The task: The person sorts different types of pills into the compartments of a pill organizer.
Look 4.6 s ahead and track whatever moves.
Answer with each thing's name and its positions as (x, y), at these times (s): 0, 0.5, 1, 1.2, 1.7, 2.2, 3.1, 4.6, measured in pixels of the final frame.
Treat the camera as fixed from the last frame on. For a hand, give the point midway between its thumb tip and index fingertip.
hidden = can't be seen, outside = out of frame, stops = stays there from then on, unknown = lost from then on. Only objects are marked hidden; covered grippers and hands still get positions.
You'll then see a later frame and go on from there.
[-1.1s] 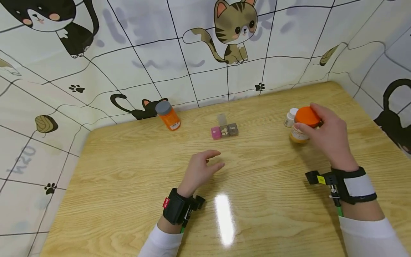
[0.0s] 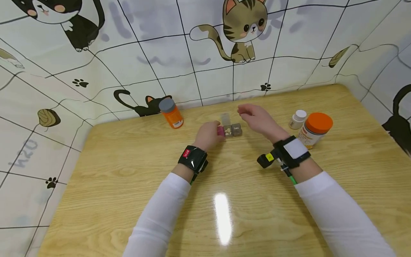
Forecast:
pink and grey pill organizer: (229, 131) (229, 131) (225, 130) (228, 130) (228, 130) (226, 130) (219, 130) (225, 128)
right hand: (244, 110) (234, 113) (231, 132) (233, 136) (233, 137) (229, 137) (224, 131) (222, 117)

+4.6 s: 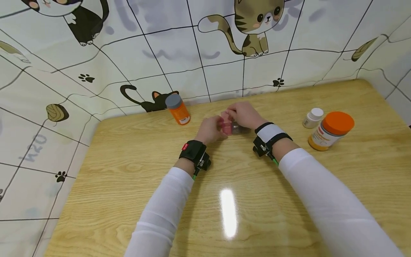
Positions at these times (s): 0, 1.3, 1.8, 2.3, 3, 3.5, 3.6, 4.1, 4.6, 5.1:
pink and grey pill organizer: (234, 128) (237, 130) (243, 130) stops
orange pill bottle: (180, 114) (180, 114) (180, 114) (181, 112) (186, 111) (228, 132) (234, 139) (241, 156) (239, 158) (243, 157)
grey bottle cap with orange inside: (173, 101) (173, 101) (173, 101) (174, 102) (179, 98) (225, 118) (232, 124) (241, 144) (239, 146) (239, 147)
left hand: (228, 129) (226, 127) (177, 103) (182, 108) (190, 106) (233, 127) (239, 133) (247, 147) (245, 152) (243, 154)
right hand: (231, 115) (255, 121) (266, 139) (266, 142) (263, 143) (262, 142) (261, 140) (249, 146) (247, 148) (239, 148)

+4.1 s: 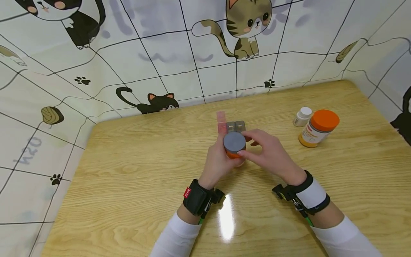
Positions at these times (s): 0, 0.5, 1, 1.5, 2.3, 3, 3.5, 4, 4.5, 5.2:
right hand: (242, 144) (240, 146) (233, 146) (233, 146) (234, 145) stops

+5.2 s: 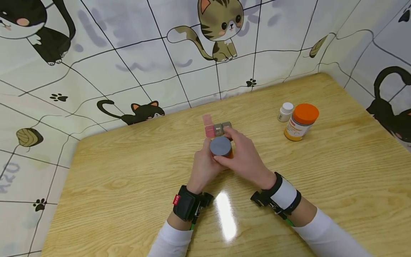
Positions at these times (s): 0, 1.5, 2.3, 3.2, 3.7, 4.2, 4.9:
orange pill bottle: (226, 155) (226, 155) (223, 153) (222, 153) (222, 153) (220, 151) (238, 135)
grey bottle cap with orange inside: (220, 146) (220, 145) (295, 153) (304, 159) (297, 159) (306, 160) (306, 160)
left hand: (226, 151) (227, 150) (228, 154) (228, 154) (227, 154) (226, 150) (207, 129)
right hand: (221, 144) (222, 145) (294, 150) (305, 162) (291, 159) (223, 154) (238, 137)

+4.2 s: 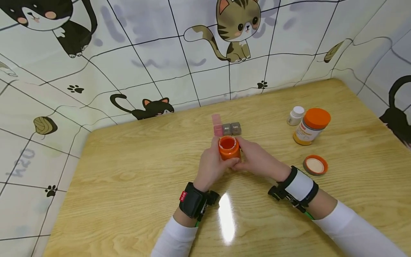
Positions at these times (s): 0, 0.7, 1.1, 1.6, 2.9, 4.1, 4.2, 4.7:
orange pill bottle: (229, 151) (248, 136) (250, 134) (246, 128) (234, 118) stops
left hand: (235, 150) (216, 128) (217, 128) (221, 130) stops
right hand: (232, 154) (248, 138) (251, 137) (249, 132) (231, 119) (225, 119) (225, 119) (230, 118)

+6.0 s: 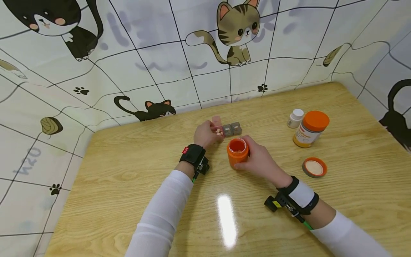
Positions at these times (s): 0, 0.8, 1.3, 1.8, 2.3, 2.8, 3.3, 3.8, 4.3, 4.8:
grey bottle cap with orange inside: (315, 168) (315, 168) (315, 168) (315, 168) (314, 167) (314, 167) (268, 147) (250, 143) (237, 150) (236, 149)
left hand: (222, 133) (218, 130) (238, 155) (245, 156) (247, 157) (246, 157) stops
right hand: (238, 153) (239, 159) (239, 158) (240, 158) (309, 156) (317, 168) (268, 149) (249, 146) (236, 153) (238, 156)

